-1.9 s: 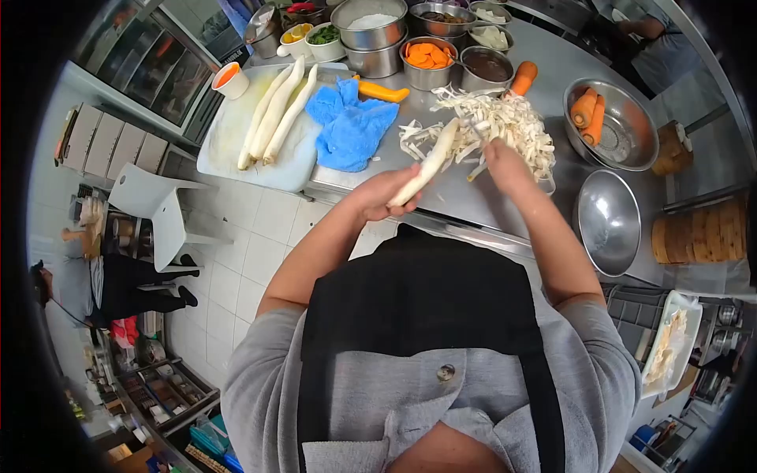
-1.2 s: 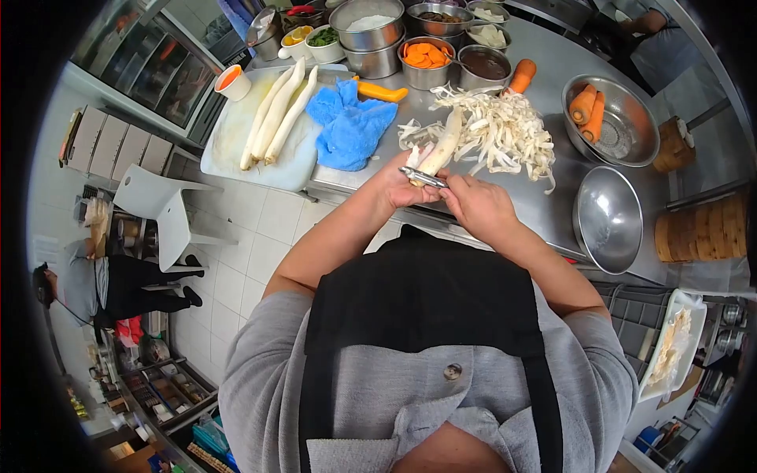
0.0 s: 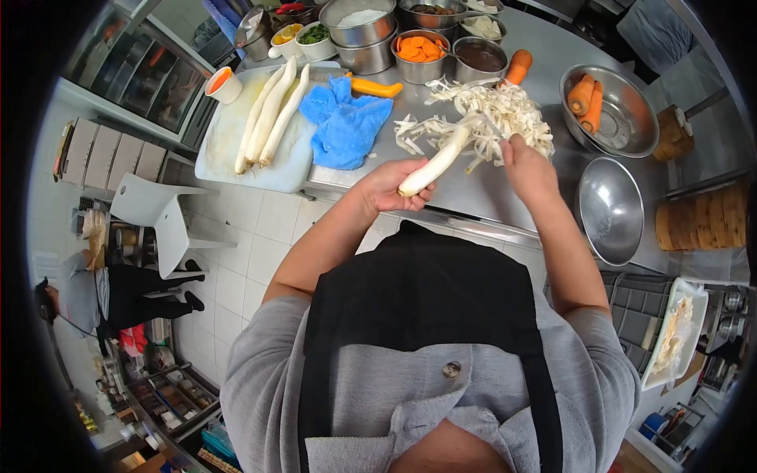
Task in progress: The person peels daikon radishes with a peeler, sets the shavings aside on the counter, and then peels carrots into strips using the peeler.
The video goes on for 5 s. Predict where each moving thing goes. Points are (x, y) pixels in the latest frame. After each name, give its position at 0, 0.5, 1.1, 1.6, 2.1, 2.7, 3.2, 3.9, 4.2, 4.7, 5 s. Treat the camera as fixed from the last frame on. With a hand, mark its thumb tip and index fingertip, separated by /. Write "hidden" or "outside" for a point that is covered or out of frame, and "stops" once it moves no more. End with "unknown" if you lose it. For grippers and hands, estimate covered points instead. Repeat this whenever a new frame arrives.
long white daikon radish: (440, 162) (439, 160) (439, 159) (438, 160) (432, 146) (433, 150) (437, 156) (434, 163) (429, 160) (436, 154) (427, 161)
black-handled metal peeler: (502, 138) (440, 175) (451, 154) (493, 117) (422, 183) (424, 174) (486, 138) (457, 139) (477, 122) (437, 159) (486, 124)
left hand: (425, 158)/(437, 173) (424, 184)/(427, 182) (425, 187)/(427, 175) (425, 180)/(432, 183) (416, 137)/(442, 152) (419, 145)/(440, 154) (424, 153)/(437, 165) (417, 166)/(428, 177) (410, 161)/(423, 175) (421, 159)/(433, 171) (408, 163)/(434, 171)
right hand: (505, 145)/(514, 152) (447, 185)/(458, 183) (456, 162)/(470, 163) (495, 120)/(504, 126) (435, 193)/(447, 188) (433, 187)/(447, 182) (488, 143)/(496, 145) (462, 149)/(471, 153) (480, 127)/(488, 134) (445, 170)/(458, 170) (488, 126)/(496, 134)

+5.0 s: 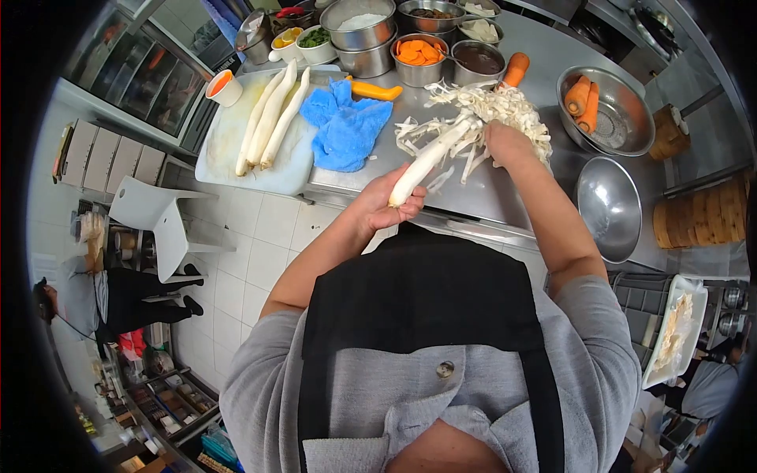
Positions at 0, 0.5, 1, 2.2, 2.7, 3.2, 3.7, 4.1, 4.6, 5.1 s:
long white daikon radish: (427, 162) (429, 172) (430, 166) (282, 96) (289, 96) stops
black-handled metal peeler: (485, 125) (457, 137) (465, 133) (449, 136) (450, 116) (522, 144) (521, 149) (531, 169) stops
pile of white radish shavings: (494, 121) (494, 121) (494, 121) (494, 121) (494, 121) (490, 124) (513, 126) stops
left hand: (409, 164)/(435, 172) (415, 166)/(427, 181) (412, 167)/(424, 179) (281, 108)/(268, 103) (424, 104)/(426, 78) (454, 134)/(456, 93) (506, 119)/(509, 123) (505, 108)/(516, 121) (519, 130)/(517, 125) (518, 137)/(517, 132)
right hand: (487, 127)/(495, 135) (445, 139)/(454, 143) (452, 144)/(455, 141) (439, 134)/(439, 128) (453, 127)/(448, 121) (526, 159)/(527, 154) (519, 163)/(518, 161) (536, 171)/(523, 170) (542, 171)/(527, 176) (541, 163)/(527, 168)

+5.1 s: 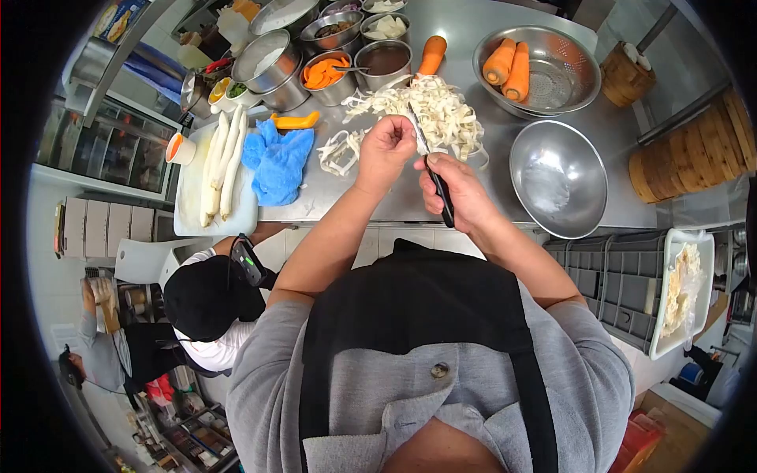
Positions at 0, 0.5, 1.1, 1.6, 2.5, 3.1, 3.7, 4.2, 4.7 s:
black-handled metal peeler: (429, 166) (456, 121) (429, 113) (436, 78) (394, 100) (397, 114) (484, 139) (483, 151) (483, 151)
pile of white radish shavings: (426, 118) (411, 120) (402, 113) (414, 128) (405, 148) (405, 148) (405, 148) (396, 142) (394, 145)
left hand: (413, 133)/(411, 129) (382, 146)/(370, 134) (391, 130)/(369, 117) (390, 99)/(383, 96) (296, 204)/(289, 193) (356, 167)/(323, 146) (345, 118)/(333, 104) (372, 163)/(345, 104) (383, 116)/(389, 110)
right hand: (434, 155)/(421, 165) (458, 148)/(464, 123) (429, 132)/(438, 108) (431, 93)/(438, 80) (397, 109)/(389, 97) (404, 131)/(393, 110) (483, 160)/(489, 138) (421, 130)/(448, 109) (394, 117)/(394, 109)

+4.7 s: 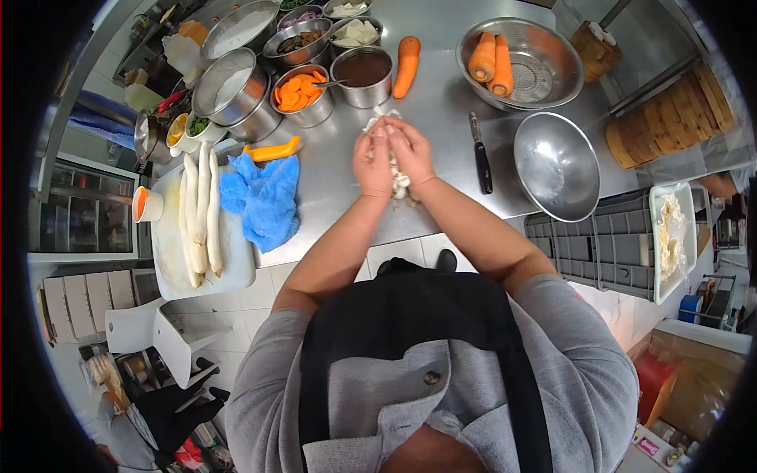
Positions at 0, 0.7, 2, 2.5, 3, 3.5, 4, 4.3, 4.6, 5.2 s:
black-handled metal peeler: (480, 151) (480, 151) (480, 151) (480, 151) (480, 151) (480, 151) (480, 151) (480, 139) (430, 155) (519, 142)
pile of white radish shavings: (392, 160) (588, 150) (555, 172) stops
blue cloth: (261, 199) (261, 199) (261, 199) (261, 199) (261, 199) (261, 199) (261, 199) (263, 190) (298, 187) (506, 237)
left hand: (380, 132)/(382, 123) (605, 152)/(599, 114) (292, 219)/(295, 210) (288, 230)/(290, 221) (324, 220)/(326, 211) (322, 193)/(322, 184) (263, 197)/(244, 186) (291, 194)/(270, 184) (331, 193)/(317, 173) (496, 230)/(499, 209)
right hand: (391, 131)/(387, 122) (602, 141)/(598, 127) (357, 161)/(390, 109) (333, 203)/(325, 190) (451, 220)/(440, 212) (560, 153)/(554, 140) (515, 148)/(505, 134) (476, 161)/(481, 140) (443, 180)/(437, 152) (530, 182)/(518, 147)

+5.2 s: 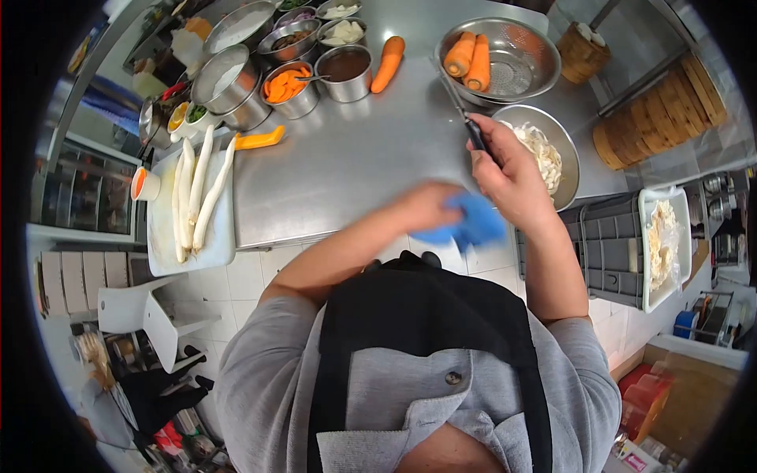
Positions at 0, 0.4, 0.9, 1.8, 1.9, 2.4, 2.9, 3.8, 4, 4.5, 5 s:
black-handled metal peeler: (468, 122) (450, 124) (444, 156) (438, 135) (428, 116) (415, 80) (423, 146) (382, 204) (375, 200) (391, 167) (399, 146)
whole orange carrot: (388, 65) (388, 65) (388, 65) (388, 65) (388, 65) (401, 74) (381, 164) (371, 168) (367, 170) stops
blue cloth: (466, 222) (431, 169) (254, 172) (243, 181) (256, 173) (343, 232) (246, 198) stops
left hand: (458, 216)/(463, 197) (483, 172)/(484, 163) (280, 177)/(271, 159) (314, 127)/(312, 119) (255, 148)/(238, 142) (358, 253)/(356, 242) (331, 190)/(327, 138) (350, 169)/(375, 180) (348, 170)/(371, 182) (344, 174)/(365, 184) (343, 176)/(365, 187)
right hand: (476, 159)/(466, 126) (461, 154)/(453, 120) (442, 172)/(441, 160) (432, 144)/(439, 138) (420, 124)/(429, 116) (399, 99)/(419, 91) (410, 150)/(408, 155) (390, 215)/(403, 208) (383, 208)/(397, 202) (393, 171)/(404, 177) (398, 147)/(410, 151)

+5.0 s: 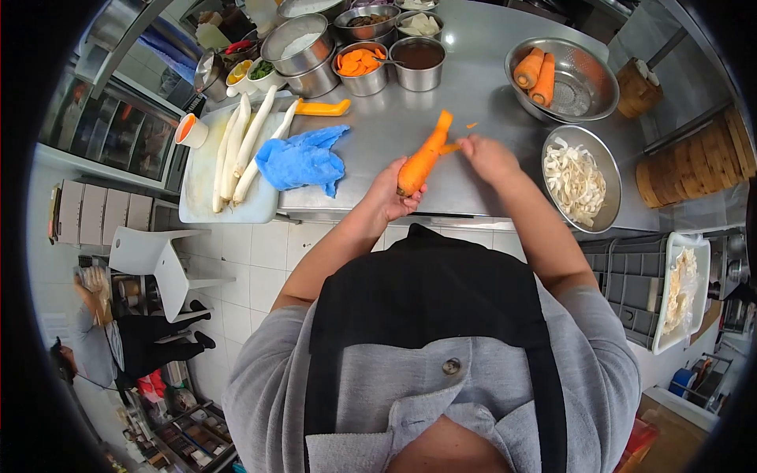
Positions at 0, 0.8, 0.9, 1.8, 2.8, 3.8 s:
black-handled metal peeler: (461, 142) (433, 172) (457, 153) (476, 129) (446, 160) (430, 168)
left hand: (404, 158)/(423, 173) (408, 146)/(430, 158) (406, 151)/(428, 163) (397, 158)/(419, 170) (394, 160)/(413, 171) (422, 179)/(419, 169)
right hand: (462, 141)/(471, 149) (442, 179)/(455, 179) (458, 153)/(469, 160) (478, 129)/(482, 140) (448, 161)/(459, 171) (439, 172)/(451, 176)

